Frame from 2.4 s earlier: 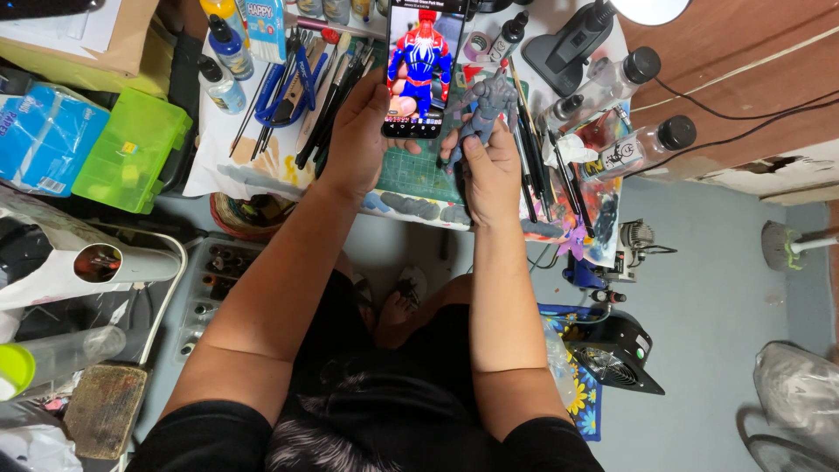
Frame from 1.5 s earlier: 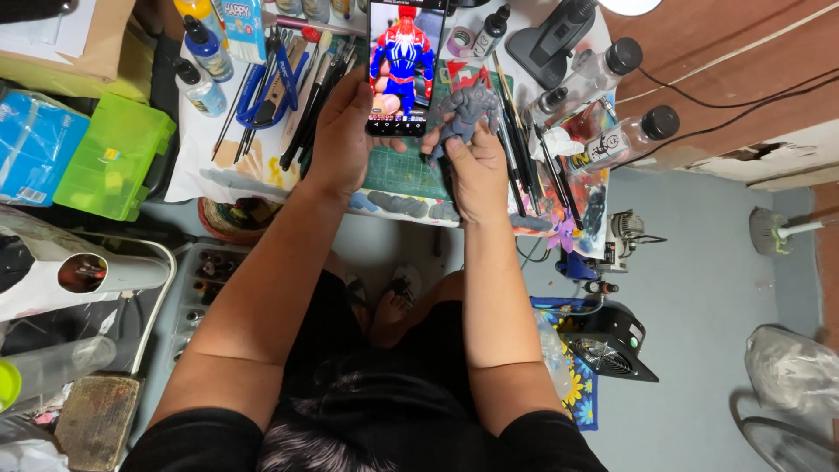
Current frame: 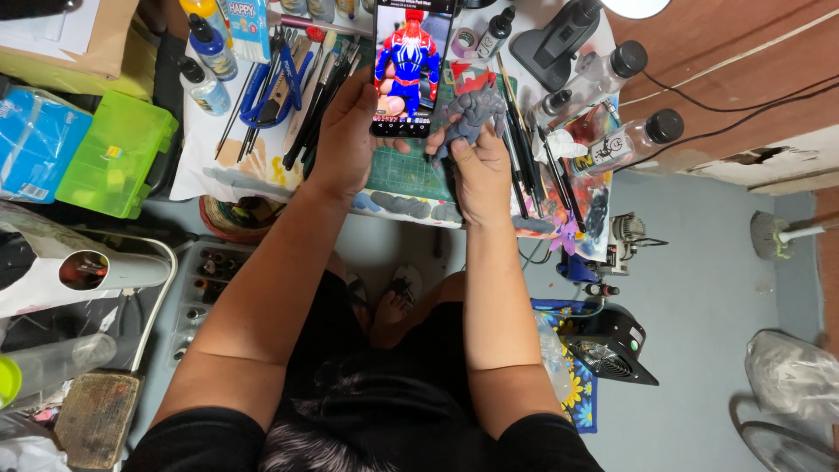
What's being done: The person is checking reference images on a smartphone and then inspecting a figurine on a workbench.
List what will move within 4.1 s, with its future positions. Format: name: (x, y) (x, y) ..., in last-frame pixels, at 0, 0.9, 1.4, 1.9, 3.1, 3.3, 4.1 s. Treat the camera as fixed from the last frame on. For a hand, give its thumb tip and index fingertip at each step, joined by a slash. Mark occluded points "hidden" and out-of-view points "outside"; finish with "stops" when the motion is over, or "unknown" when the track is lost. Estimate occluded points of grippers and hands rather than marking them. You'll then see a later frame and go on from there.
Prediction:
left hand: (375, 90)/(386, 66) (372, 87)/(384, 67) (376, 89)/(391, 68) (383, 95)/(390, 69) (398, 109)/(395, 69) stops

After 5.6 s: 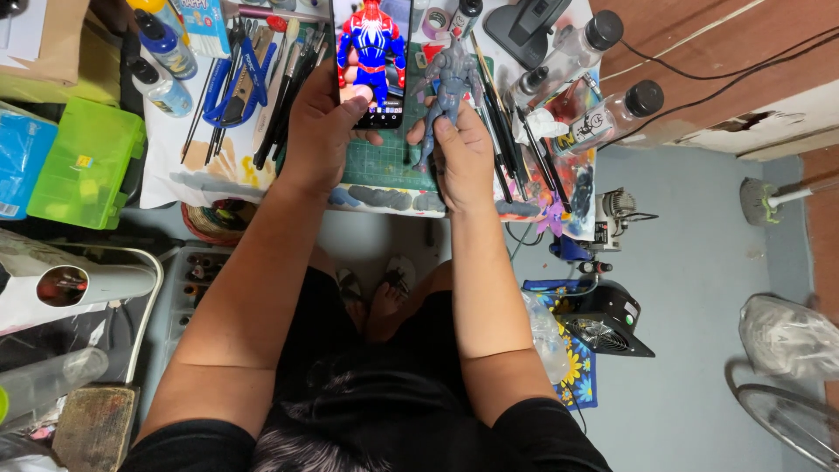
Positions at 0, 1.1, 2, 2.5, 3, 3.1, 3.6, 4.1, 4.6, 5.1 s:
gray action figurine: (450, 89) (452, 87) (455, 88) (456, 88) (456, 88) (456, 88) (455, 88) (454, 88) (468, 98) (478, 139)
left hand: (368, 98)/(362, 57) (368, 98)/(362, 58) (370, 99)/(363, 61) (357, 89)/(363, 58) (361, 94)/(363, 59) (359, 96)/(362, 59) (362, 96)/(362, 60) (362, 99)/(360, 57) (363, 97)/(366, 62) (344, 84)/(367, 68)
right hand: (439, 118)/(428, 105) (440, 116)/(433, 103) (442, 115)/(437, 97) (444, 115)/(438, 97) (443, 116)/(439, 96) (444, 116)/(440, 97) (443, 115)/(438, 96) (441, 117)/(437, 96) (449, 120)/(450, 108) (465, 162)/(460, 156)

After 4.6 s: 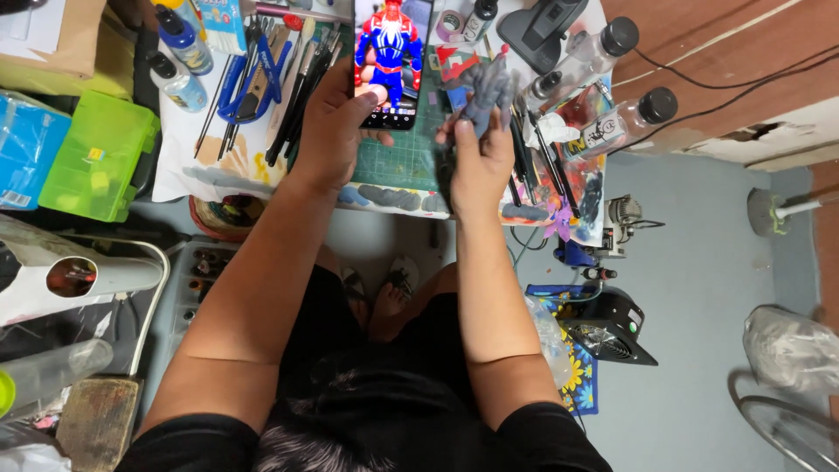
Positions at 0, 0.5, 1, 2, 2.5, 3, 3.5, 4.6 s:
black smartphone: (389, 54) (386, 58) (374, 149) (376, 135) stops
gray action figurine: (481, 100) (490, 141) (492, 193) (447, 231) (438, 251) (434, 253) (437, 249) (433, 244)
left hand: (377, 96)/(381, 61) (359, 82)/(381, 67) (352, 159)/(362, 152) (437, 229)/(441, 212) (440, 257)/(436, 230) (441, 250)/(438, 223) (442, 246)/(440, 232) (436, 240)/(435, 225)
right hand: (462, 121)/(463, 109) (477, 163)/(472, 157) (483, 210)/(489, 203) (441, 253)/(456, 228) (454, 257)/(472, 247) (456, 251)/(460, 247) (467, 250)/(462, 246) (471, 249)/(453, 250)

